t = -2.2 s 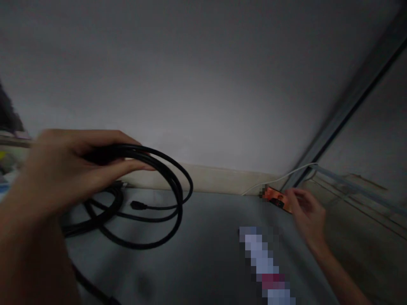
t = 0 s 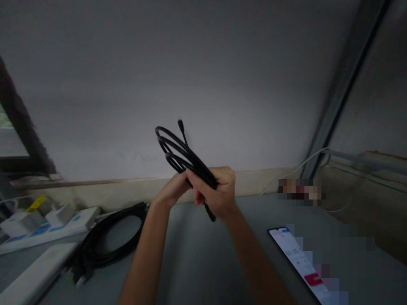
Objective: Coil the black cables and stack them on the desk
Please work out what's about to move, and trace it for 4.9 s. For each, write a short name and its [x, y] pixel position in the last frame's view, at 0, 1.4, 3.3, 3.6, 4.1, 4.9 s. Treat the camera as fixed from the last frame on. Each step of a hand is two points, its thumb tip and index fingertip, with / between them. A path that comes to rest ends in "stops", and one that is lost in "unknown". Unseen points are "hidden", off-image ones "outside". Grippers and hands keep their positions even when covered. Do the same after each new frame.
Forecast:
black HDMI cable: [188, 161] [175, 172] [204, 231] stops
black HDMI cable: [113, 237] [113, 237] hidden [120, 213] [140, 180] [174, 200]
left hand: [199, 165]/[196, 180] [162, 150]/[159, 153] unknown
right hand: [188, 168]/[197, 196] [188, 159]/[189, 163] [204, 191]/[209, 188] [193, 192]/[196, 186] [195, 152]/[171, 181] [217, 161]/[198, 146]

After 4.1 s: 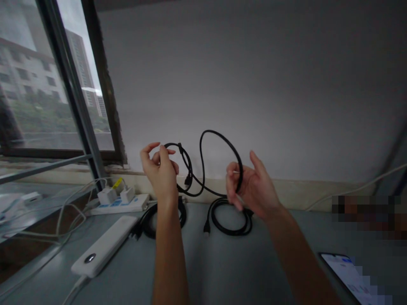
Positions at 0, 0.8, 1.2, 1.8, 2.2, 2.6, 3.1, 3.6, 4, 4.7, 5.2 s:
black HDMI cable: [202, 168] [227, 182] [203, 196] [217, 183] [213, 180] [196, 203] [235, 193] [228, 188] [231, 177] [231, 193] [252, 169]
left hand: [163, 145]/[158, 145] [192, 150]/[181, 141] [221, 152]/[185, 138] [212, 144]/[190, 137] [232, 152]/[199, 134] [224, 164]/[202, 136] [234, 186]/[247, 145] [217, 157]/[211, 162] [214, 157]/[204, 181] [224, 170]/[216, 175] [249, 177]/[248, 193]
right hand: [243, 150]/[220, 174] [270, 157]/[247, 145] [204, 189]/[197, 191] [248, 161]/[236, 147] [233, 174]/[217, 163] [255, 176]/[240, 171] [241, 172]/[245, 144] [247, 180]/[256, 206] [259, 162]/[262, 190] [249, 176]/[262, 210] [303, 165]/[301, 218]

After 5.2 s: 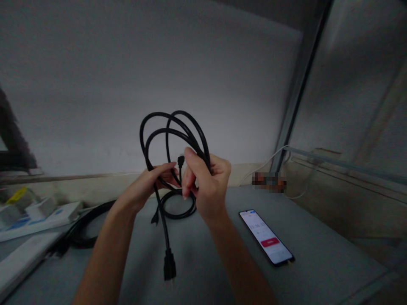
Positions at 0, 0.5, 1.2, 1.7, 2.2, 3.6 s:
black HDMI cable: [174, 157] [174, 156] [161, 158] [163, 173] [167, 174] [167, 175]
left hand: [177, 164]/[177, 178] [179, 166]/[183, 174] [138, 154]/[143, 151] [158, 157]/[158, 154] [159, 151]/[163, 156] [157, 155]/[159, 165]
right hand: [183, 148]/[185, 185] [170, 162]/[184, 194] [162, 165]/[173, 131] [177, 151]/[172, 145] [185, 152]/[186, 143] [182, 149]/[177, 140]

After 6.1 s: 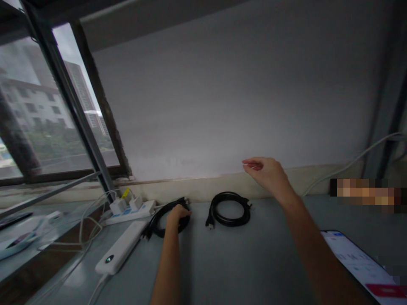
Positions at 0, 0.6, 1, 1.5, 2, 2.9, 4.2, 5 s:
black HDMI cable: [167, 219] [153, 186] [168, 186] [172, 188] [186, 194] [216, 179] [211, 183] [203, 186]
left hand: [192, 209]/[186, 213] [157, 165]/[161, 168] [176, 154]/[174, 149] [186, 153]/[192, 155] [198, 159]/[202, 159] [168, 161]/[174, 159] [129, 169]/[139, 170] [177, 157]/[182, 157]
right hand: [246, 166]/[242, 164] [228, 175]/[225, 176] [195, 206]/[191, 192] [191, 200]/[190, 202] [194, 186]/[193, 189] [298, 121]/[282, 125] [312, 117]/[294, 120] [230, 159]/[224, 151]

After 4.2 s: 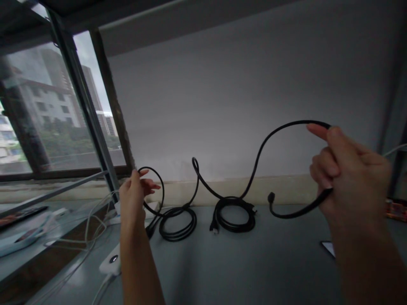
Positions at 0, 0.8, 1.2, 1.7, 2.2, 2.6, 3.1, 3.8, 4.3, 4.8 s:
black HDMI cable: [223, 186] [213, 189] [199, 186] [189, 177] [204, 186] [214, 178] [223, 187] [243, 161] [228, 164] [218, 164]
left hand: [140, 170]/[149, 171] [188, 160]/[193, 159] [212, 161]/[198, 156] [208, 162]/[192, 145] [225, 188]/[215, 160] [205, 175]/[220, 161] [202, 171]/[212, 162] [233, 167]/[233, 185] [233, 170]/[238, 181] [205, 161]/[204, 160]
right hand: [328, 126]/[308, 128] [242, 163]/[235, 156] [212, 188]/[206, 186] [225, 174]/[222, 166] [228, 174]/[236, 143] [228, 171]/[237, 138] [228, 178]/[244, 201] [258, 155]/[277, 195] [236, 177]/[262, 211] [234, 171]/[245, 137]

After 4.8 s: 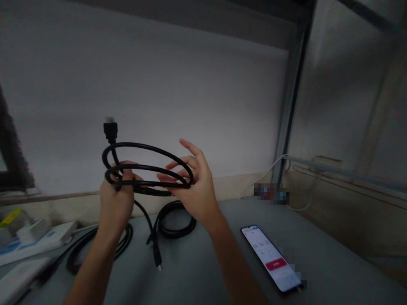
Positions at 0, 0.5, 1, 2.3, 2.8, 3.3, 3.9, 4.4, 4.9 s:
black HDMI cable: [146, 171] [159, 183] [163, 188] [146, 202] [146, 209] [165, 190] [168, 200] [179, 214] [179, 215]
left hand: [134, 167]/[136, 165] [142, 174]/[146, 168] [154, 175]/[155, 170] [136, 183]/[129, 200] [142, 171]/[133, 196] [157, 184]/[159, 185] [156, 184]/[155, 182] [168, 201]/[168, 200] [161, 210]/[165, 202]
right hand: [156, 180]/[175, 143] [166, 169]/[162, 158] [168, 169]/[182, 143] [143, 183]/[147, 196] [149, 191]/[142, 172] [174, 166]/[174, 164] [185, 188]/[181, 183] [192, 208]/[190, 200] [189, 203]/[188, 199]

